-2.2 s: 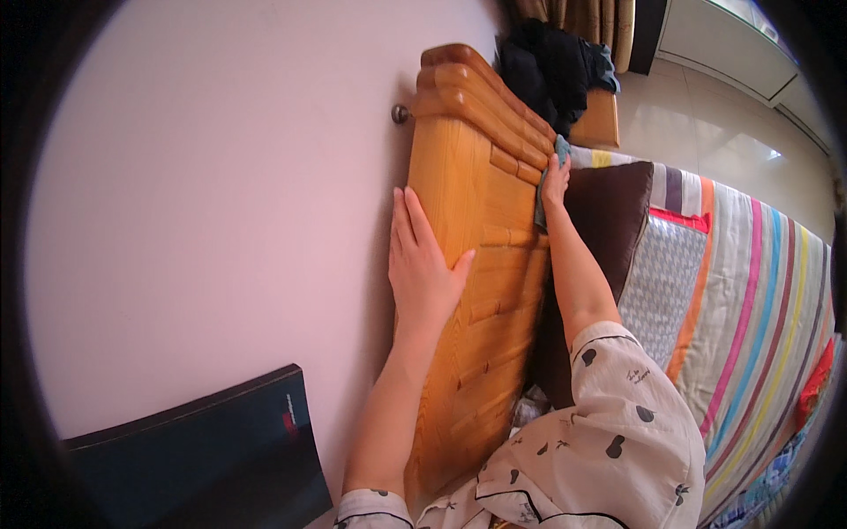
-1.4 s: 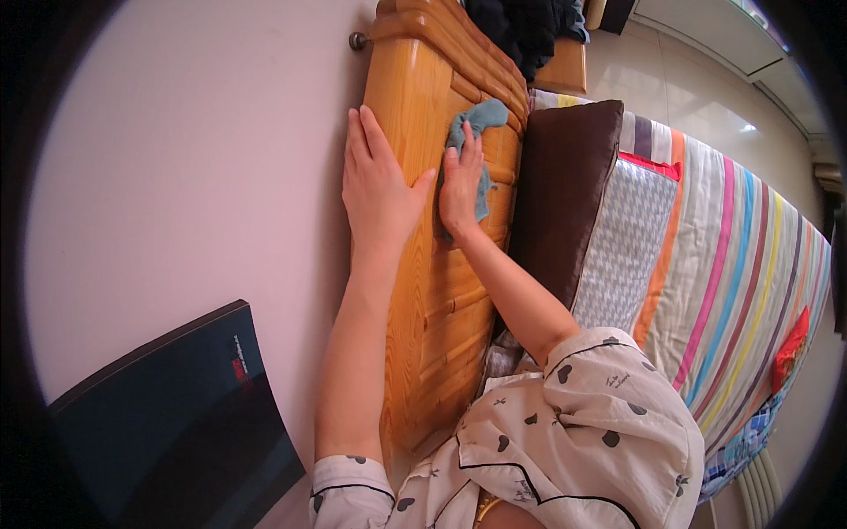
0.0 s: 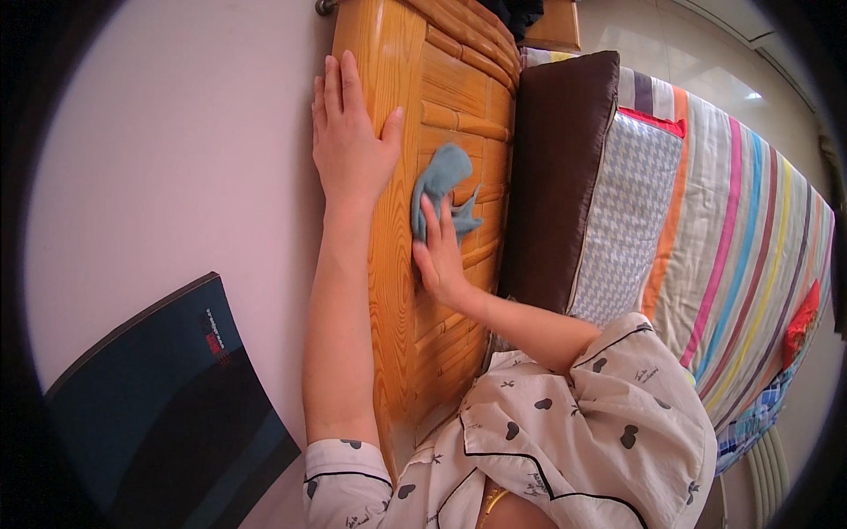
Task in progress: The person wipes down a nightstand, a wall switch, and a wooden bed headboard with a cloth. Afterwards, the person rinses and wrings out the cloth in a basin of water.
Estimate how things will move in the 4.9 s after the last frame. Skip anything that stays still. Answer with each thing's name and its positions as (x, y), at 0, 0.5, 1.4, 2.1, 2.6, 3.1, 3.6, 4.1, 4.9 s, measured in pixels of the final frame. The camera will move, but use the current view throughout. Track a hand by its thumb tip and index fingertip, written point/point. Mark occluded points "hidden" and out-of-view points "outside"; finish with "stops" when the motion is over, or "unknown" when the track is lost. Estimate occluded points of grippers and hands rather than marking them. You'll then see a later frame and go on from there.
blue-gray cleaning cloth: (442, 186) (443, 191) (472, 80) (493, 170) (469, 200) (432, 235) (439, 355) (440, 315) (466, 219)
left hand: (397, 108)/(351, 53) (395, 108)/(349, 53) (394, 103)/(349, 48) (386, 85)/(344, 35) (380, 342)/(356, 313) unknown
right hand: (421, 244)/(431, 201) (418, 239)/(426, 198) (452, 93)/(470, 65) (472, 176)/(496, 159) (445, 214)/(465, 181) (420, 269)/(429, 214) (441, 389)/(429, 360) (434, 352)/(433, 319) (451, 234)/(474, 200)

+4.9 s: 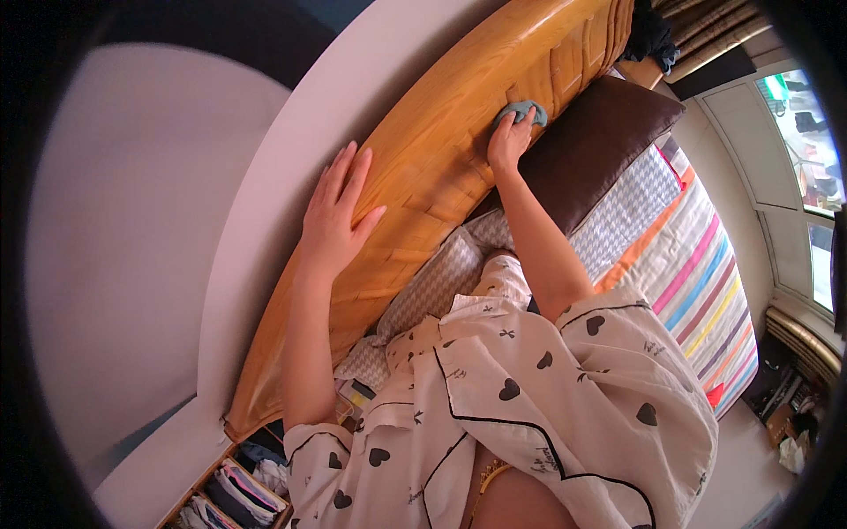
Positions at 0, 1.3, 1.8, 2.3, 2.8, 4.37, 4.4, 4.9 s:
blue-gray cleaning cloth: (521, 112) (430, 226) (361, 292) (398, 232) (386, 214) (421, 220) (414, 228) (362, 292)
left hand: (378, 207)/(367, 152) (431, 171)/(414, 120) (431, 161)/(415, 105) (426, 165)/(409, 107) (391, 159)/(369, 100) (295, 318)/(275, 297) (294, 318)/(274, 297) (295, 324)/(277, 305)
right hand: (508, 110)/(532, 108) (417, 230)/(444, 220) (339, 304)/(368, 281) (378, 243)/(392, 220) (373, 231)/(389, 198) (404, 233)/(433, 214) (396, 241)/(428, 219) (347, 311)/(370, 285)

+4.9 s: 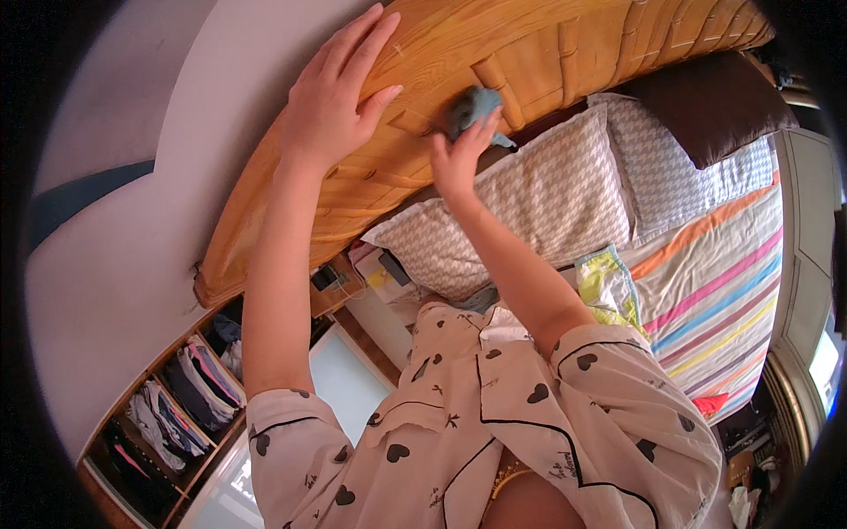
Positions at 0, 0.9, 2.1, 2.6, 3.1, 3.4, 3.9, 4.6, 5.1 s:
blue-gray cleaning cloth: (472, 112) (351, 223) (491, 359) (478, 367) (433, 358) (383, 369) (398, 396) (403, 414) (404, 431)
left hand: (406, 79)/(414, 15) (438, 62)/outside (318, 80)/(283, 47) (243, 228)/(214, 200) (247, 274)/(224, 250) (257, 256)/(238, 240) (299, 284)/(264, 257) (360, 370)/(365, 366) (364, 397)/(369, 394)
right hand: (442, 130)/(485, 109) (329, 241)/(338, 218) (517, 363)/(502, 344) (500, 365)/(477, 355) (450, 353)/(429, 344) (406, 371)/(380, 362) (411, 413)/(406, 389) (414, 425)/(409, 413) (415, 441)/(411, 429)

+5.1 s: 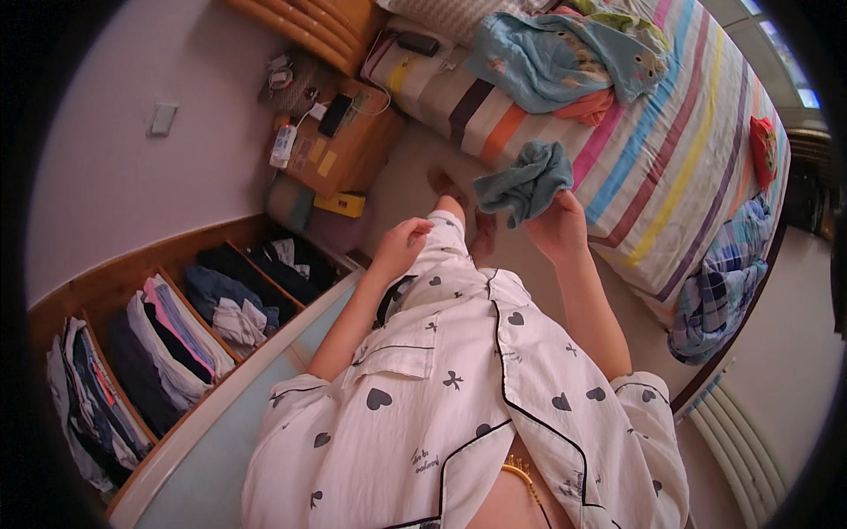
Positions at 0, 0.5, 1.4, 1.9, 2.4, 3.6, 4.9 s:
blue-gray cleaning cloth: (525, 181) (510, 176) (593, 172) (636, 347) (660, 396) (689, 456) (607, 524)
left hand: (422, 238)/(429, 227) (498, 211)/(506, 142) (569, 140)/(588, 143) (659, 305)/(659, 312) (692, 369)/(680, 378) (714, 445)/(701, 449) (609, 527)/(605, 521)
right hand: (556, 188)/(533, 165) (529, 186)/(513, 165) (611, 211)/(614, 186) (627, 393)/(632, 378) (648, 431)/(652, 419) (668, 476)/(669, 467) (607, 524)/(603, 524)

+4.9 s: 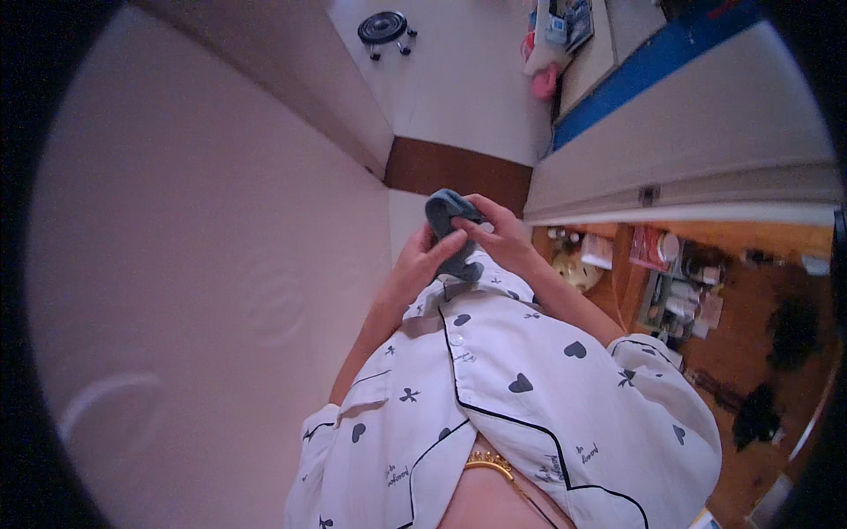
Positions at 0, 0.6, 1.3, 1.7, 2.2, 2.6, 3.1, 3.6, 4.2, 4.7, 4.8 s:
blue-gray cleaning cloth: (453, 225) (482, 35) outside outside outside outside outside outside stops
left hand: (457, 233)/(457, 221) (449, 61)/(446, 57) outside outside outside outside outside outside (471, 2)/outside outside outside
right hand: (456, 227)/(453, 205) (511, 5)/(502, 13) outside outside outside outside outside outside (475, 3)/outside (484, 4)/outside (484, 3)/outside

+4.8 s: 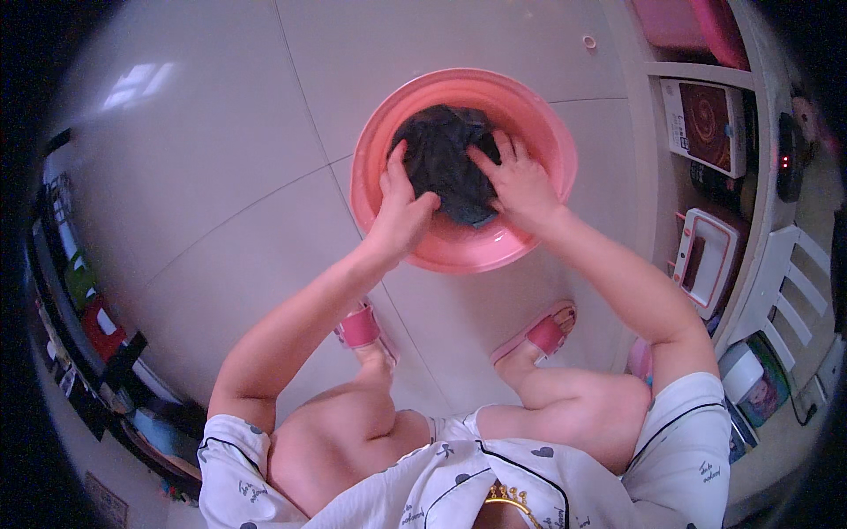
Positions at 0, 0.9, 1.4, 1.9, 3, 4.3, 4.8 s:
blue-gray cleaning cloth: (447, 160) (463, 179) (447, 186) (455, 183) (466, 206) (457, 151) (461, 157)
left hand: (430, 197)/(406, 141) (426, 160)/(449, 155) (426, 137)/(458, 147) (430, 148)/(451, 155) (407, 235)/(417, 202) (431, 202)/(435, 185) (434, 206)/(436, 194)
right hand: (493, 198)/(477, 144) (483, 189)/(473, 142) (427, 200)/(447, 157) (441, 169)/(449, 169) (501, 221)/(501, 207) (487, 200)/(491, 192) (489, 198)/(488, 189)

